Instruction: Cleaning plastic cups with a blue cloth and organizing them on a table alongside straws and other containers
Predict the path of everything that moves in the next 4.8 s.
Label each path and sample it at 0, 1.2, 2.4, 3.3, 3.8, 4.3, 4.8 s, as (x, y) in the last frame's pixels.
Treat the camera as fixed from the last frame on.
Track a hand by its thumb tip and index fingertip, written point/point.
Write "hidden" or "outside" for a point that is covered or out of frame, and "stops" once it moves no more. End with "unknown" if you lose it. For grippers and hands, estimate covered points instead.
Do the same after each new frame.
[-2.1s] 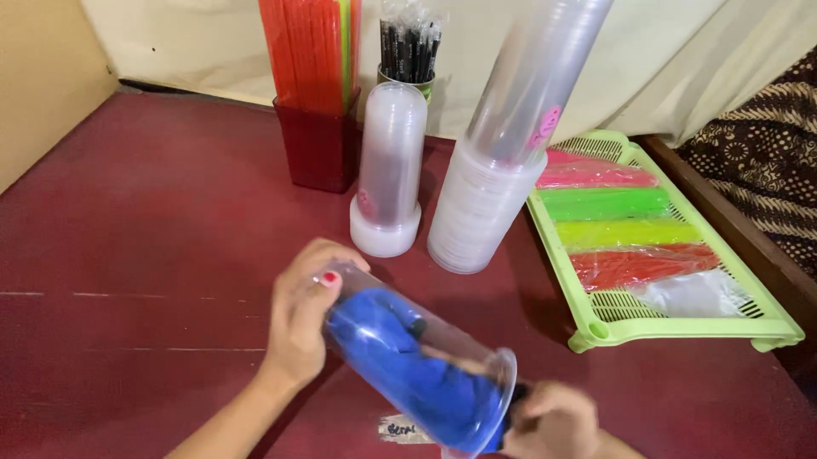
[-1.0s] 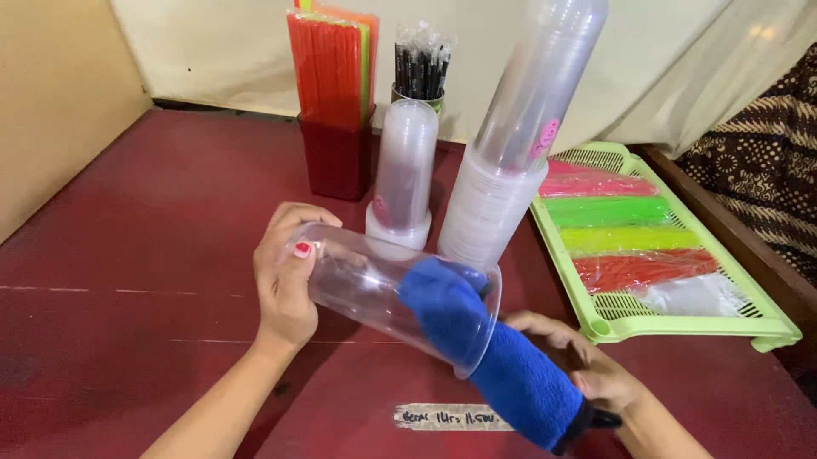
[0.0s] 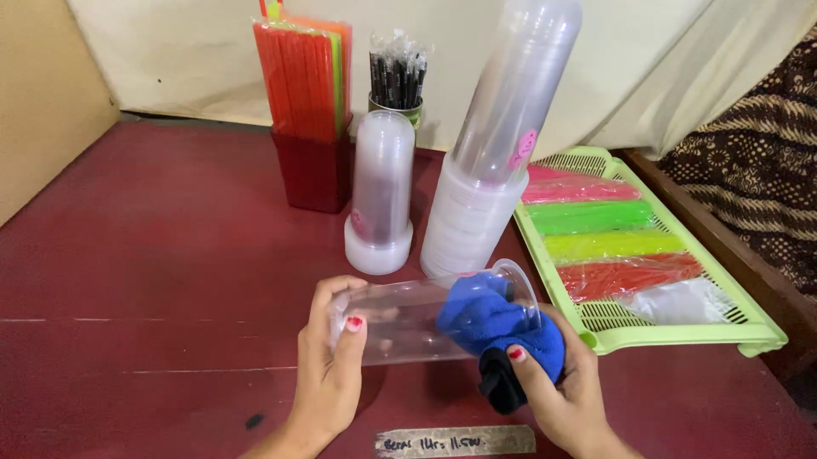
single clear plastic cup: (431, 317) (432, 350) (413, 421) (419, 431) (414, 429) (423, 431) (442, 435)
blue cloth with black trim: (500, 334) (477, 376) (482, 395) (477, 419) (471, 417) (468, 412) (488, 419)
left hand: (358, 315)/(366, 287) (470, 431)/(490, 374) (438, 424)/(432, 378) (444, 404)/(419, 402) (429, 380)/(416, 387) (443, 367)/(425, 385) (412, 348)/(468, 350)
right hand: (515, 346)/(515, 314) (469, 422)/(475, 362) (460, 425)/(459, 352) (455, 441)/(440, 385) (467, 425)/(448, 370) (453, 405)/(447, 394) (497, 421)/(473, 370)

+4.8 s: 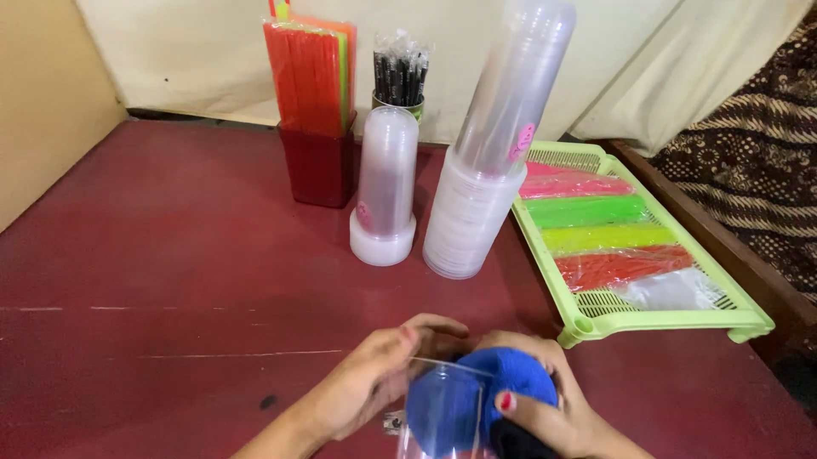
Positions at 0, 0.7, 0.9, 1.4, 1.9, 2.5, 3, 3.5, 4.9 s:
single clear plastic cup: (444, 413) (453, 404) (435, 416) (444, 410) (440, 400) (426, 410) (442, 407) (463, 401) (461, 338)
blue cloth with black trim: (488, 398) (499, 379) (473, 395) (478, 393) (477, 373) (463, 387) (483, 382) (497, 351) (472, 320)
left hand: (416, 330)/(468, 335) (424, 342)/(435, 363) (459, 378)/(458, 363) (418, 346)/(403, 366) (428, 338)/(447, 340) (444, 361)/(429, 365) (426, 339)/(413, 360) (408, 331)/(436, 352) (380, 307)/(395, 321)
right hand: (496, 398)/(473, 354) (499, 376)/(472, 351) (456, 391)/(462, 389) (514, 408)/(473, 361) (486, 376)/(464, 344) (462, 383)/(443, 366) (503, 385)/(462, 352) (543, 348)/(530, 322) (461, 392)/(476, 281)

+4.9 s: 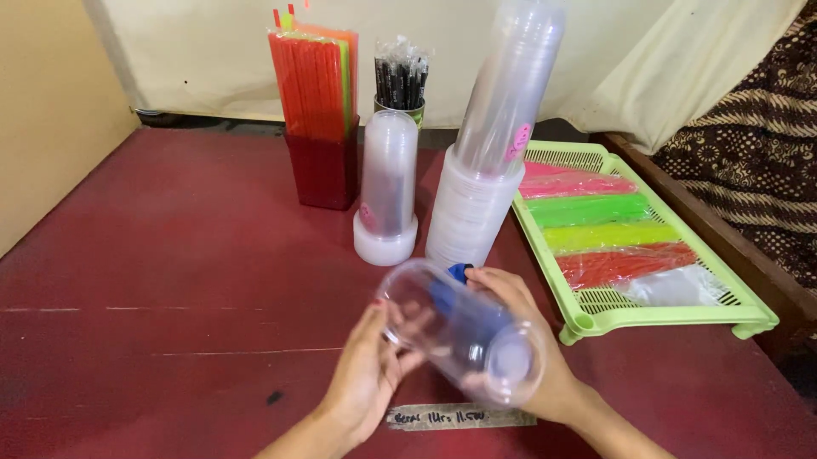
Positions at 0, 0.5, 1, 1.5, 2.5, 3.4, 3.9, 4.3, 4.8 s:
single clear plastic cup: (462, 334) (499, 297) (484, 311) (481, 321) (423, 130) (404, 236) (402, 242) (403, 244) hidden
blue cloth with black trim: (470, 312) (482, 324) stops
short stack of clear cups: (388, 189) (388, 189) (388, 189) (391, 210) (387, 266) (398, 258) stops
left hand: (383, 306)/(398, 318) (367, 275)/(361, 266) (381, 259)/(340, 194) (414, 287)/(357, 225) (361, 270)/(327, 192) (394, 327)/(381, 234) (393, 332)/(388, 248) (394, 334)/(384, 256) (394, 336)/(389, 270)
right hand: (462, 385)/(476, 278) (508, 319)/(511, 259) (497, 331)/(490, 270) (493, 346)/(488, 280) (430, 149)/(440, 93) (397, 255)/(417, 214) (396, 266)/(415, 224) (396, 267)/(412, 227) (411, 265)/(433, 221)

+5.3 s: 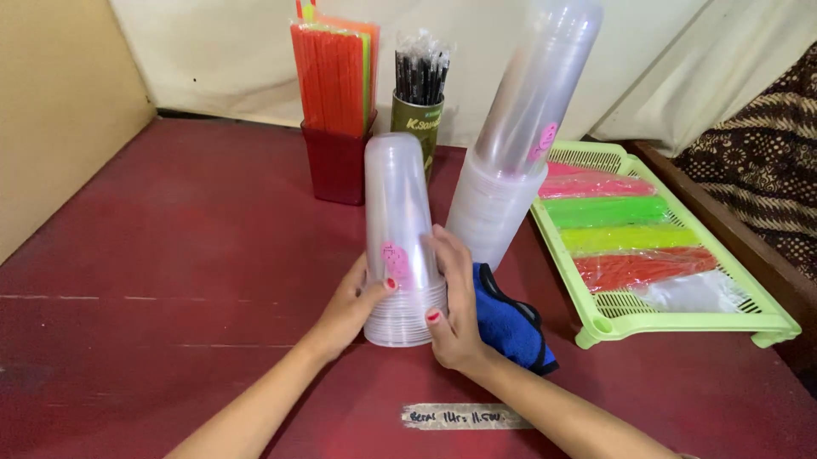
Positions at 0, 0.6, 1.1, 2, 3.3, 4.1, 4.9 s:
short stack of clear cups: (401, 242) (393, 255) (390, 260) (436, 236) (399, 263) (391, 259) (410, 247)
left hand: (405, 279)/(394, 242) (395, 278)/(408, 266) (408, 313)/(419, 284) (459, 371)/(389, 258) (396, 282)/(386, 220) (364, 280)/(355, 257) (399, 289)/(378, 241)
right hand: (429, 312)/(430, 232) (405, 368)/(400, 278) (437, 349)/(409, 301) (520, 297)/(484, 271) (406, 269)/(412, 217) (418, 278)/(418, 233) (431, 271)/(438, 231)

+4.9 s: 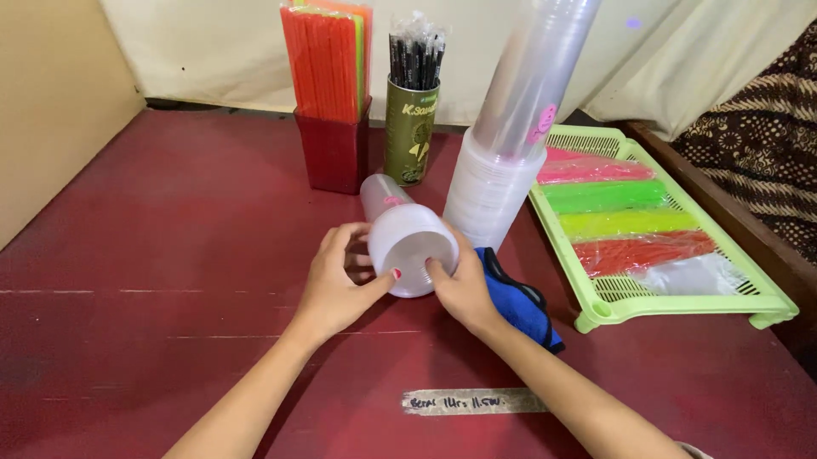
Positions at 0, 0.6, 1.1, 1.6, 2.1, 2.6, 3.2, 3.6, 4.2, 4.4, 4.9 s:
short stack of clear cups: (406, 235) (397, 247) (368, 201) (379, 191) (390, 165) stops
small bunch of nested clear cups: (536, 74) (536, 74) (536, 74) (536, 74) (536, 74) (536, 74) (520, 83) (544, 116) (550, 107) (551, 108) (585, 86)
tall stack of clear cups: (492, 184) (492, 184) (492, 184) (492, 184) (492, 184) (492, 184) (492, 184) (504, 216) (501, 215) (501, 216) (512, 198)
left hand: (395, 277)/(374, 230) (359, 230)/(358, 244) (386, 264)/(334, 195) (362, 262)/(355, 255) (394, 301)/(391, 265) (379, 263)/(377, 243) (501, 219)/(459, 157) (546, 227)/(484, 144) (529, 217)/(485, 140) (535, 218)/(486, 141) (541, 231)/(481, 126)
right hand: (427, 260)/(434, 219) (431, 256)/(424, 228) (398, 297)/(390, 241) (406, 288)/(408, 235) (412, 290)/(396, 256) (418, 252)/(408, 223) (485, 194)/(520, 165) (567, 170)/(549, 160) (497, 179)/(540, 139) (495, 177)/(542, 139) (528, 162)/(585, 114)

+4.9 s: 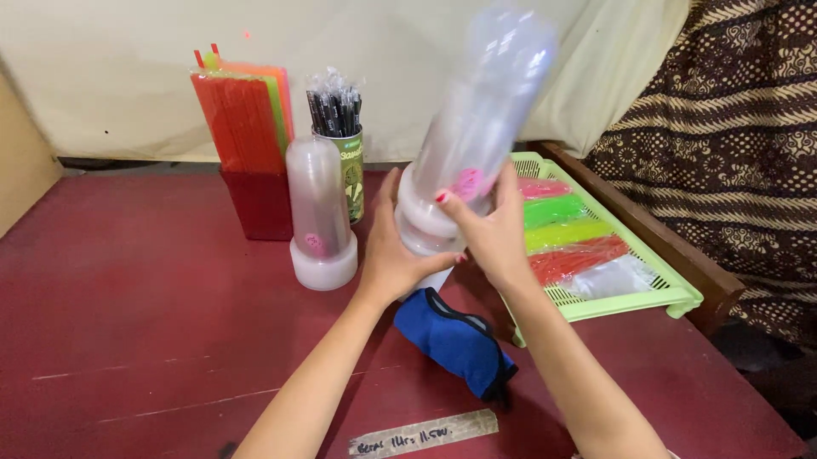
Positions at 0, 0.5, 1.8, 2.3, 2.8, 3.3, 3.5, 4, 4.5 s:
small bunch of nested clear cups: (475, 125) (674, 86) (458, 224) (431, 259) (398, 278) (399, 288) (394, 292) (403, 291) (391, 302)
tall stack of clear cups: (431, 229) (453, 193) (399, 166) stops
left hand: (461, 257)/(395, 167) (464, 260)/(415, 196) (436, 275)/(418, 272) (314, 274)/(367, 261) (346, 317)/(324, 260) (340, 317)/(314, 249) (317, 303)/(318, 249) (324, 278)/(353, 290) (315, 276)/(351, 294)
right hand: (440, 195)/(484, 147) (632, 141)/(627, 108) (431, 265)/(457, 229) (407, 290)/(428, 300) (440, 263)/(424, 249) (461, 245)/(459, 244) (462, 252)/(454, 250) (466, 250)/(468, 246) (445, 293)/(444, 247)

